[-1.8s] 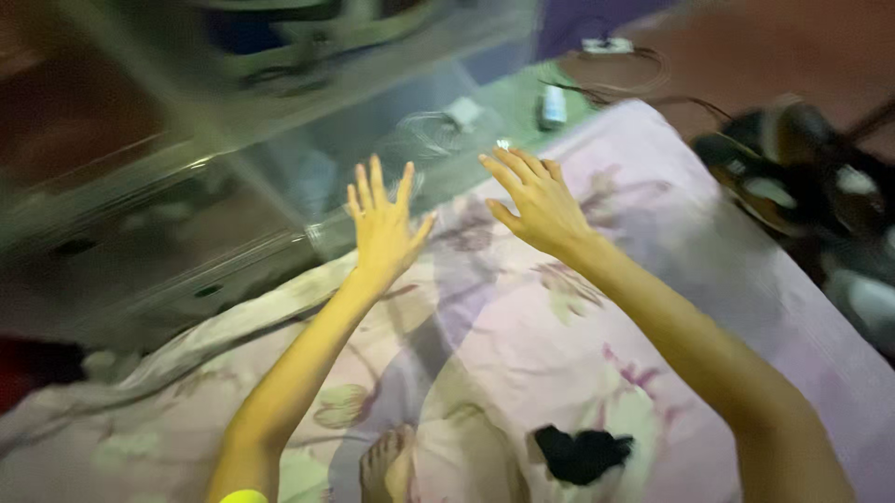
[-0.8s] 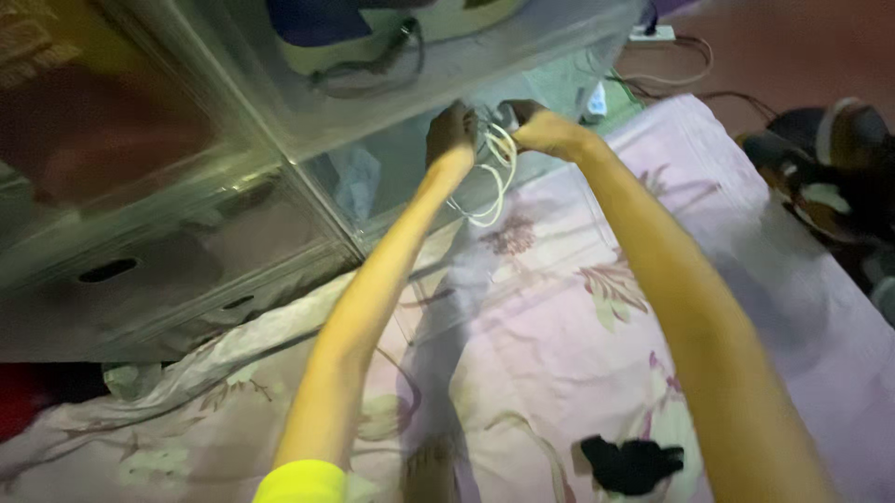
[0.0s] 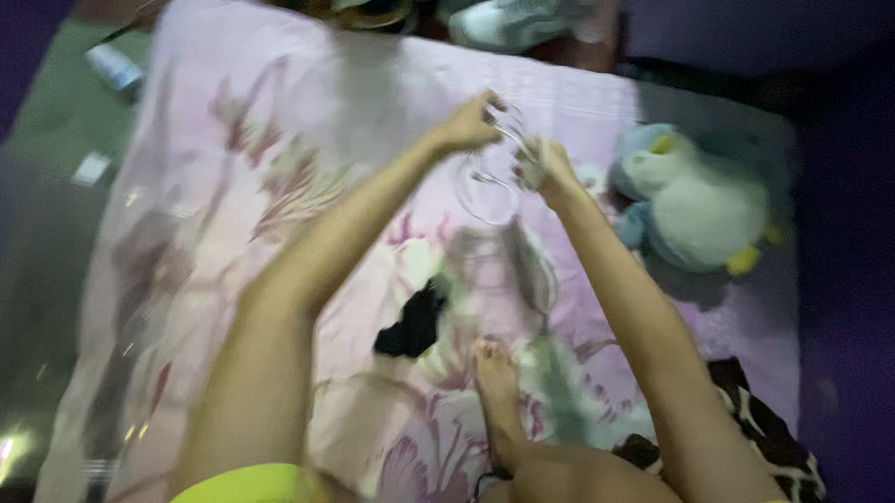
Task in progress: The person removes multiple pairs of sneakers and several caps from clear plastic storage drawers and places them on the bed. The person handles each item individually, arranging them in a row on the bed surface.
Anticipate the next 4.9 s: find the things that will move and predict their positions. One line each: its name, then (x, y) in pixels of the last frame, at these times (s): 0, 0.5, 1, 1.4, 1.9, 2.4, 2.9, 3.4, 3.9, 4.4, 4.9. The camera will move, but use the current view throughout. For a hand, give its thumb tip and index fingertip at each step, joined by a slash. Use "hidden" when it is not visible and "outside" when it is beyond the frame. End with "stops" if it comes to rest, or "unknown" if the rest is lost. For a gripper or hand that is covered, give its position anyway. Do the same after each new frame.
white charger with coiled cable: (501, 161) (551, 264) stops
light blue face masks in clear bag: outside outside outside outside outside (321, 221) (559, 223) (599, 247) stops
small pale blue packet: hidden hidden hidden hidden hidden hidden hidden hidden outside (151, 265) (403, 282)
left hand: (497, 134)/(502, 105) (513, 215)/(512, 150) (147, 261)/(62, 232) outside outside (332, 267)/(300, 210) (435, 221)/(440, 176) (274, 232)/(248, 196) outside (167, 265)/(147, 244) (531, 252)/(539, 210)
right hand: (532, 140)/(524, 148) (610, 170)/(591, 145) (260, 220)/(230, 216) outside outside (335, 197)/(330, 185) (581, 225)/(609, 217) (458, 223)/(468, 188) (284, 260)/(257, 235) (293, 268)/(285, 250) (589, 220)/(580, 218)

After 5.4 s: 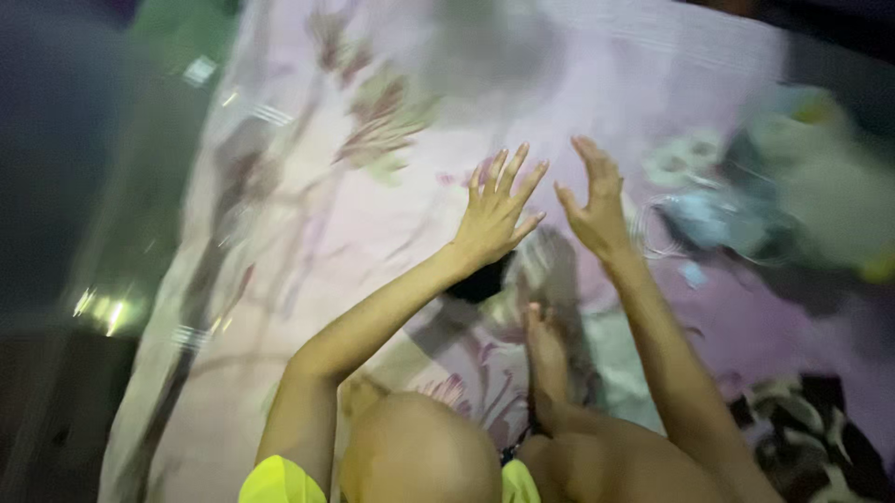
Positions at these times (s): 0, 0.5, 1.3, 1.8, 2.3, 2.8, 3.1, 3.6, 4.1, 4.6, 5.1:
left hand: (542, 216)/(543, 162) (229, 265)/(226, 208) outside unknown
right hand: (558, 187)/(576, 140) (379, 219)/(352, 175) (44, 312)/outside outside outside outside outside outside outside outside outside

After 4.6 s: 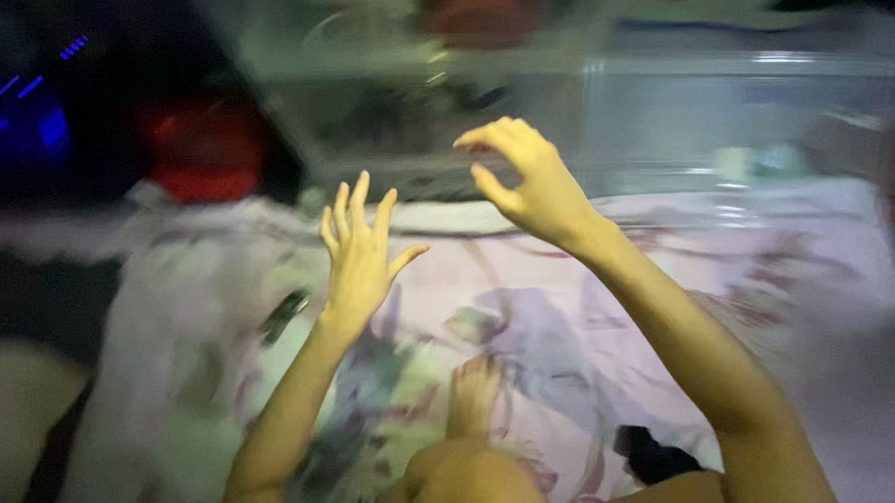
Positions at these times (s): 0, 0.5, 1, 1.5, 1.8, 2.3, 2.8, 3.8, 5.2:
black LA baseball cap: outside outside outside outside outside hidden hidden outside (261, 312)
left hand: (426, 249)/(390, 188) (646, 151)/(665, 47) (659, 116)/(660, 29) (800, 92)/(847, 169) outside/(880, 204) outside outside outside (297, 287)/(240, 269)
right hand: (477, 173)/(468, 145) outside (722, 47)/outside outside outside outside (869, 419)/outside (868, 23)/outside (400, 269)/(375, 199)

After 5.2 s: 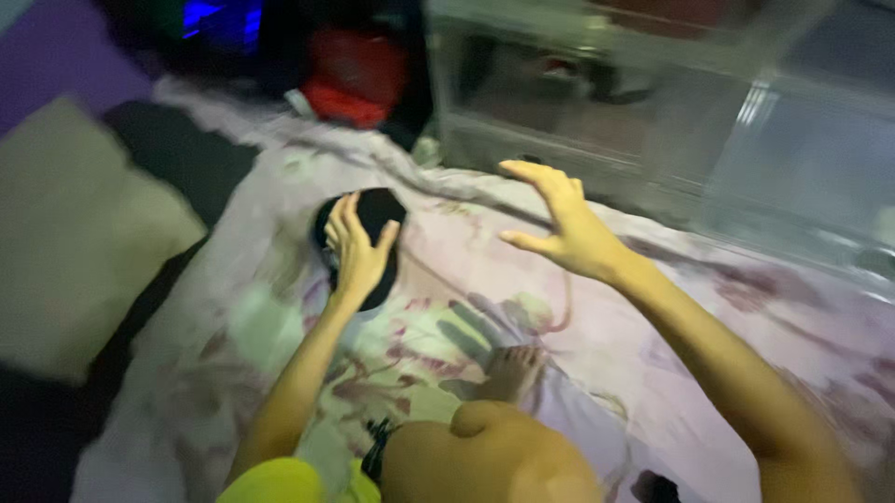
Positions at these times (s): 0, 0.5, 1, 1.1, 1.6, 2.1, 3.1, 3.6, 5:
black LA baseball cap: (361, 240) (403, 228) stops
small trinket: hidden hidden hidden outside (496, 221) hidden hidden hidden hidden
left hand: (396, 230)/(355, 197) (863, 195)/outside outside outside (500, 229)/(498, 223) (647, 159)/(666, 96) outside outside (826, 289)/outside
right hand: (507, 237)/(509, 166) outside outside outside (624, 259)/(616, 216) (741, 140)/(769, 71) outside outside outside

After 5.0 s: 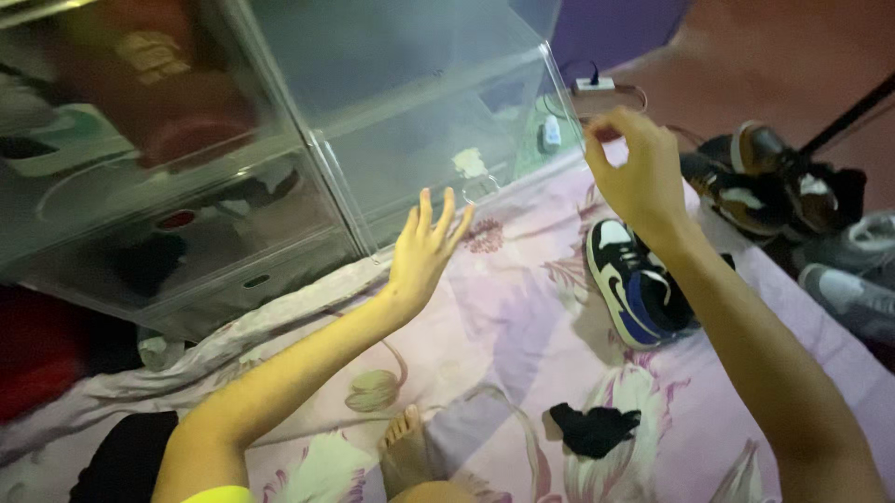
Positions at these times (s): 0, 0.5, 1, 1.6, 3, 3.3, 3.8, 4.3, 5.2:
bunch of black hats: hidden hidden outside outside outside outside (91, 330) (156, 412) (156, 412)
left hand: (434, 240)/(471, 197) (282, 54)/outside outside (344, 120)/(368, 94) outside outside (14, 380)/outside (114, 340)/outside outside

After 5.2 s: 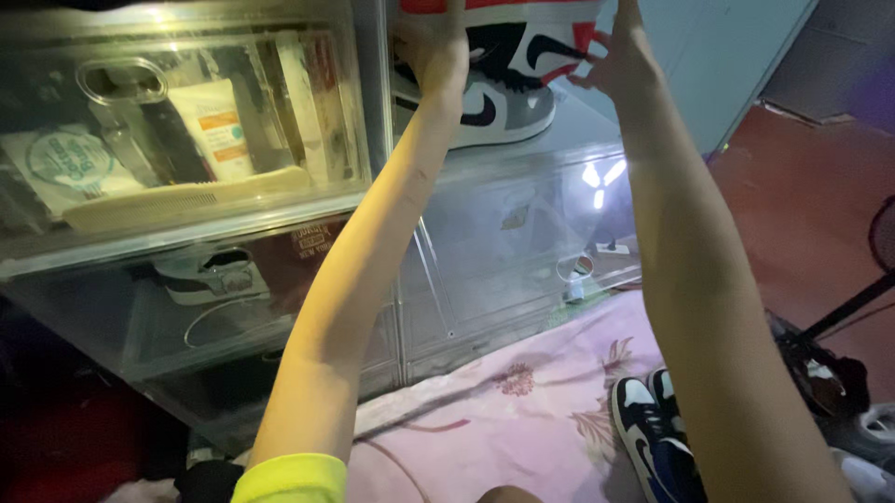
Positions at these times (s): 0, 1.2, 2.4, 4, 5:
red, black and white sneaker: (503, 39) (785, 417) outside stops
left hand: outside/(393, 17) (636, 389)/(691, 358) (591, 361)/(617, 301) (424, 149)/(408, 111) unknown
right hand: outside/(614, 14) outside (766, 338)/(784, 304) (518, 29)/outside outside

